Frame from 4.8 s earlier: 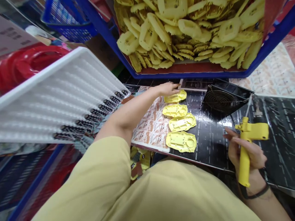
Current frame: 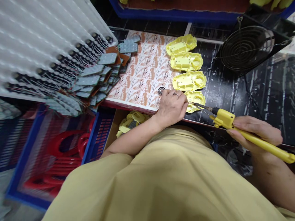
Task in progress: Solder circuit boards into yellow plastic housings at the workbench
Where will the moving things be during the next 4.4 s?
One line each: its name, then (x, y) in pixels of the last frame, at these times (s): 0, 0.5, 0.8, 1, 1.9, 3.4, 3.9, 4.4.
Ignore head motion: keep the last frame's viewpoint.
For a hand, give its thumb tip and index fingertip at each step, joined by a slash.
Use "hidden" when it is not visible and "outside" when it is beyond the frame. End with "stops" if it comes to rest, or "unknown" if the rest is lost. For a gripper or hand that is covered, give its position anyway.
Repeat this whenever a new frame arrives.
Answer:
yellow soldering gun: (224, 119) (228, 117) (229, 116) (230, 115) (235, 110) hidden hidden hidden
yellow plastic housing: (191, 101) (191, 101) (191, 101) (191, 101) (189, 104) (187, 106) stops
brown and green wired circuit board: hidden hidden hidden hidden hidden hidden (113, 49) (142, 44)
left hand: (186, 101)/(184, 102) (186, 101)/(185, 102) (186, 101)/(185, 101) (185, 101)/(185, 102) (182, 101)/(182, 105) (169, 83)/(170, 86) (105, 44)/(111, 46) (134, 24)/(137, 31)
right hand: (223, 128)/(233, 131) (232, 129)/(231, 127) unknown

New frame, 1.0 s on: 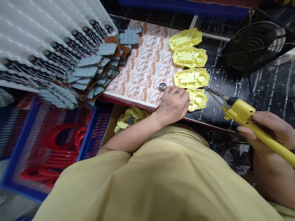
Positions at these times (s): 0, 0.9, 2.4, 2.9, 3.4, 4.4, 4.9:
yellow soldering gun: (232, 116) (239, 110) hidden hidden hidden (246, 72) (238, 63)
yellow plastic housing: (193, 99) (191, 103) (188, 104) stops
brown and green wired circuit board: hidden hidden hidden (113, 40) (145, 35) (204, 99) (197, 100)
left hand: (186, 99)/(186, 100) (184, 99)/(183, 102) (171, 79)/(172, 82) (104, 33)/(111, 37) (137, 11)/(139, 19) (191, 96)/(198, 95) (194, 95)/(192, 97)

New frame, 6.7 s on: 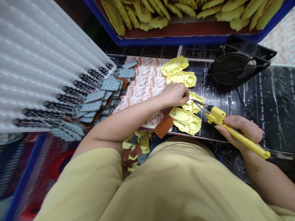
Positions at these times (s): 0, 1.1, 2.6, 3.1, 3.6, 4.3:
yellow soldering gun: (217, 116) (221, 119) hidden hidden (227, 99) (229, 101)
brown and green wired circuit board: hidden hidden hidden hidden (150, 72) (194, 113)
left hand: (183, 98)/(186, 100) (183, 101)/(185, 102) (161, 77)/(167, 74) (124, 67)/(117, 73) (135, 55)/(134, 64) (185, 103)/(185, 97)

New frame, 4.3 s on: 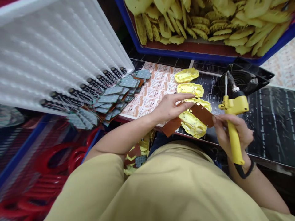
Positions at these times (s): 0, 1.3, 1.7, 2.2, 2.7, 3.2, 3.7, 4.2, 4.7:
yellow soldering gun: (234, 106) (203, 74) (224, 82) (225, 99) (220, 99) (224, 100) (222, 102) (218, 102) (231, 103)
yellow plastic housing: (190, 90) (191, 91) (196, 94) stops
brown and green wired circuit board: (202, 115) (167, 97) hidden hidden hidden hidden hidden hidden hidden
left hand: (196, 104)/(195, 101) (182, 88)/(186, 89) (187, 92)/(192, 93) (189, 92)/(191, 94) (188, 92)/(191, 94) stops
right hand: (211, 118)/(216, 118) (196, 90)/(195, 85) (211, 101)/(211, 91) (226, 105)/(231, 101) (220, 107)/(225, 105) (224, 106)/(232, 93) (223, 109)/(226, 100) (219, 111)/(223, 110) (229, 115)/(247, 97)

